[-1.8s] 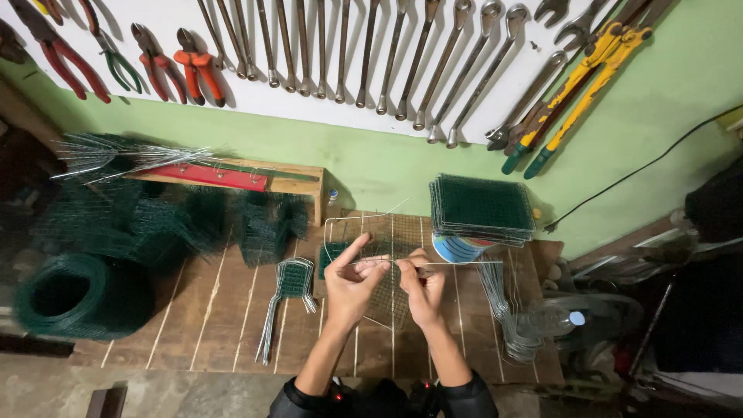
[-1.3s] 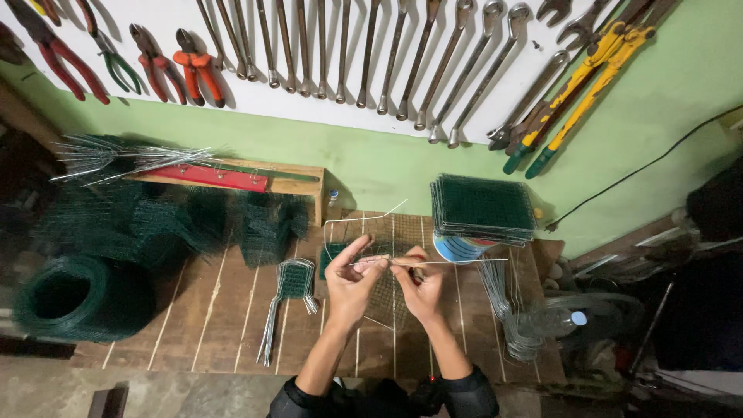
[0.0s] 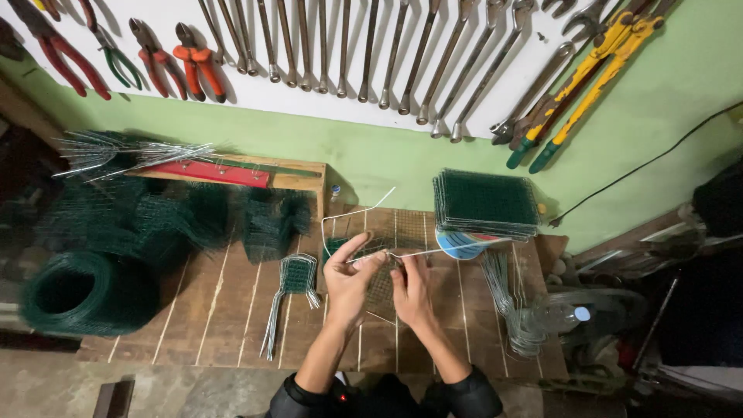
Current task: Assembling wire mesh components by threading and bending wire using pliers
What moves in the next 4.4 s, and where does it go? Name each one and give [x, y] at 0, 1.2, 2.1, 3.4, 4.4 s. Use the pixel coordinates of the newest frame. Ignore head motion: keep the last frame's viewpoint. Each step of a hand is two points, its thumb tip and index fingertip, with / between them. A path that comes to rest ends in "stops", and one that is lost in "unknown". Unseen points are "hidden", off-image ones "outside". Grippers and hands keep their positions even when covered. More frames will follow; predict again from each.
bent wire frame with green mesh: [360, 236] [366, 238] [391, 250] [377, 252] [372, 252]
small red-handled pliers: [402, 266] [429, 245] [438, 246] hidden hidden
left hand: [380, 258]/[369, 235] [387, 263]/[378, 238] [386, 272]/[389, 248] [390, 269]/[385, 255] [387, 266]/[381, 254]
right hand: [391, 268]/[395, 250] [399, 261]/[406, 239] [410, 280]/[408, 250] [400, 270]/[389, 276] [394, 267]/[388, 266]

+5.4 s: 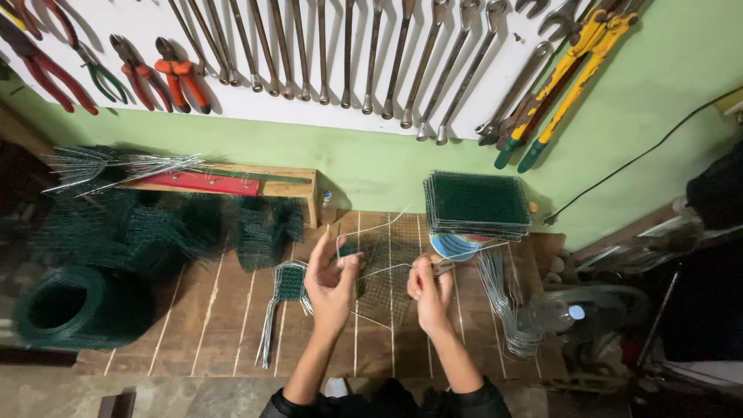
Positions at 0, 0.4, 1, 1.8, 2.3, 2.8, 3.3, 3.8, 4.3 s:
bent wire frame with green mesh: [371, 248] [376, 247] [401, 237] [412, 245] [411, 247] [410, 248] [415, 247] [412, 250] [407, 252]
small red-handled pliers: [439, 268] [438, 263] [452, 262] [471, 275] [470, 280] [467, 281] [471, 282] [470, 286] [466, 286]
left hand: [353, 260]/[328, 232] [354, 251]/[347, 233] [400, 271]/[383, 223] [409, 270]/[400, 243] [404, 272]/[401, 246] [399, 266]/[397, 258] [417, 280]/[412, 248] [412, 270]/[406, 252] [404, 274]/[400, 256]
right hand: [424, 261]/[418, 268] [421, 258]/[411, 262] [439, 251]/[429, 258] [452, 264]/[446, 273] [452, 267]/[442, 273] [449, 270]/[445, 286] [456, 268]/[449, 279] [451, 273]/[440, 277] [447, 274]/[440, 285]

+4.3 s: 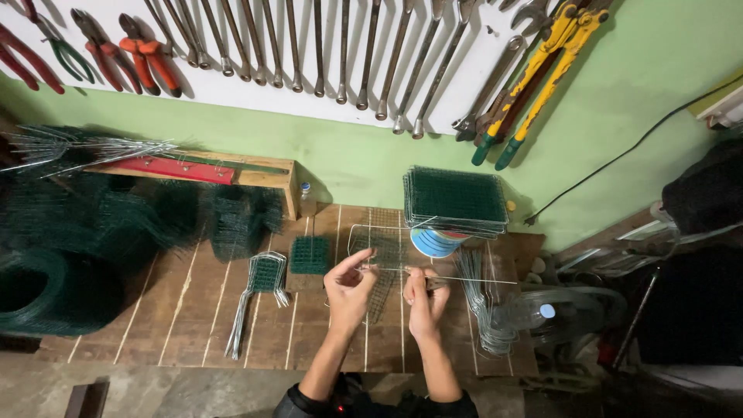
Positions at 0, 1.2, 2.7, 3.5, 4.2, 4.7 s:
bent wire frame with green mesh: [377, 247] [374, 249] [365, 246] [365, 246] [364, 259] [372, 256]
small red-handled pliers: [434, 283] [430, 284] [418, 279] [416, 281] [421, 270] [397, 283]
left hand: [374, 270]/[371, 251] [389, 282]/[388, 254] [381, 277]/[376, 250] [379, 272]/[375, 251] [356, 263]/[337, 236] [367, 269]/[345, 249]
right hand: [417, 271]/[409, 282] [414, 270]/[413, 287] [401, 268]/[397, 282] [398, 269]/[395, 279] [405, 265]/[400, 275] [377, 279]/[378, 279]

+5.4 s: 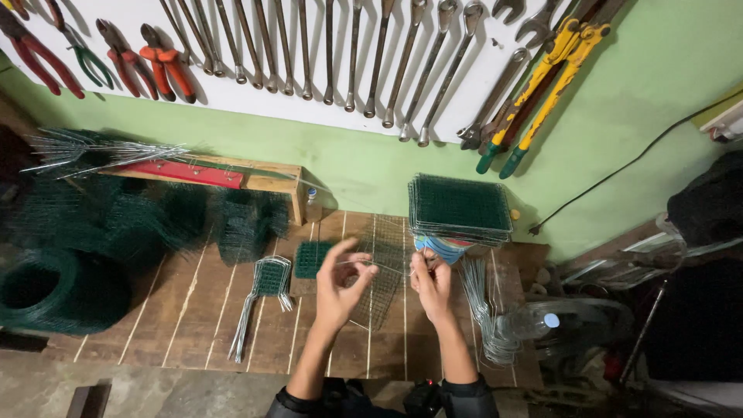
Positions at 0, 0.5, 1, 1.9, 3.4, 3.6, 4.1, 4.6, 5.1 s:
small red-handled pliers: [432, 264] [423, 275] [423, 278] [415, 281] [415, 283] [414, 283] [428, 282] [416, 281] [414, 280]
left hand: [373, 271]/[356, 241] [382, 275]/[377, 255] [378, 276]/[375, 263] [371, 274]/[368, 263] [374, 276]/[356, 285] [373, 276]/[358, 282] [379, 280]/[383, 259] [367, 273]/[369, 263] [364, 274]/[366, 264]
right hand: [416, 256]/[418, 265] [405, 268]/[400, 278] [405, 269]/[400, 280] [396, 274]/[395, 284] [398, 277]/[396, 283] [397, 276]/[398, 285] [410, 274]/[405, 285] [398, 274]/[394, 284] [395, 274]/[392, 284]

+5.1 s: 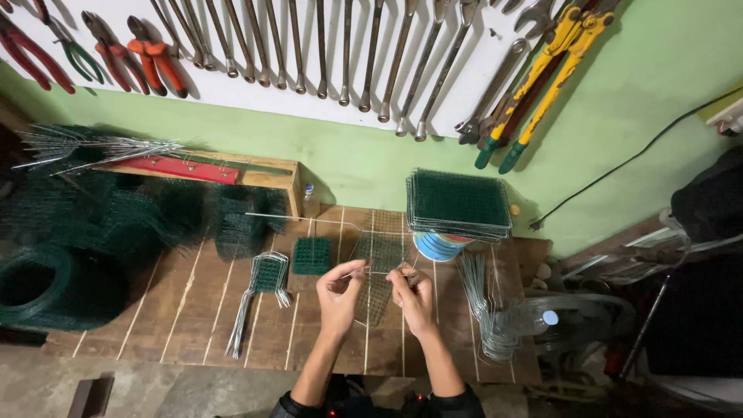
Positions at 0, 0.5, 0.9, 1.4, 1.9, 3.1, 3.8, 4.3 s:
bent wire frame with green mesh: [385, 251] [381, 252] [379, 248] [374, 249] [373, 252] [376, 252] [373, 254] [371, 256]
left hand: [362, 273]/[364, 263] [355, 268]/[358, 263] [382, 282]/[380, 259] [374, 277]/[373, 263] [366, 276]/[369, 261] [380, 284]/[374, 259] [372, 279]/[372, 264] [371, 278]/[371, 268]

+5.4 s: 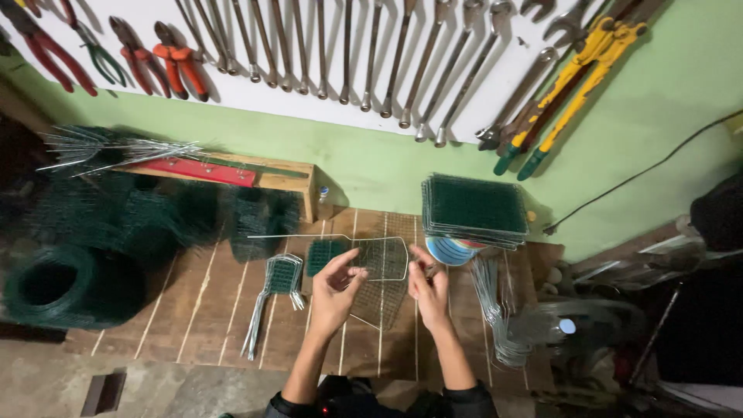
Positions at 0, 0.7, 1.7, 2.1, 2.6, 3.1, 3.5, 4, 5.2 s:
bent wire frame with green mesh: [376, 259] [354, 250] [353, 256] [351, 254] [351, 257] [353, 261] [353, 262] [353, 263] [349, 258]
small red-handled pliers: [428, 271] [404, 262] [402, 266] [399, 263] [405, 267] [398, 269] [401, 270] [401, 270] [400, 276]
left hand: [365, 276]/[358, 251] [340, 265]/[335, 241] [339, 273]/[336, 247] [338, 272]/[333, 247] [336, 275]/[332, 249] [337, 278]/[335, 251] [337, 278]/[335, 250] [337, 279]/[335, 250] [332, 274]/[328, 248]
right hand: [412, 265]/[410, 248] [384, 257]/[377, 250] [379, 263]/[377, 250] [380, 260]/[383, 239] [386, 259]/[384, 256] [381, 263]/[380, 261] [380, 265]/[378, 262] [380, 267]/[378, 262] [380, 273]/[376, 268]

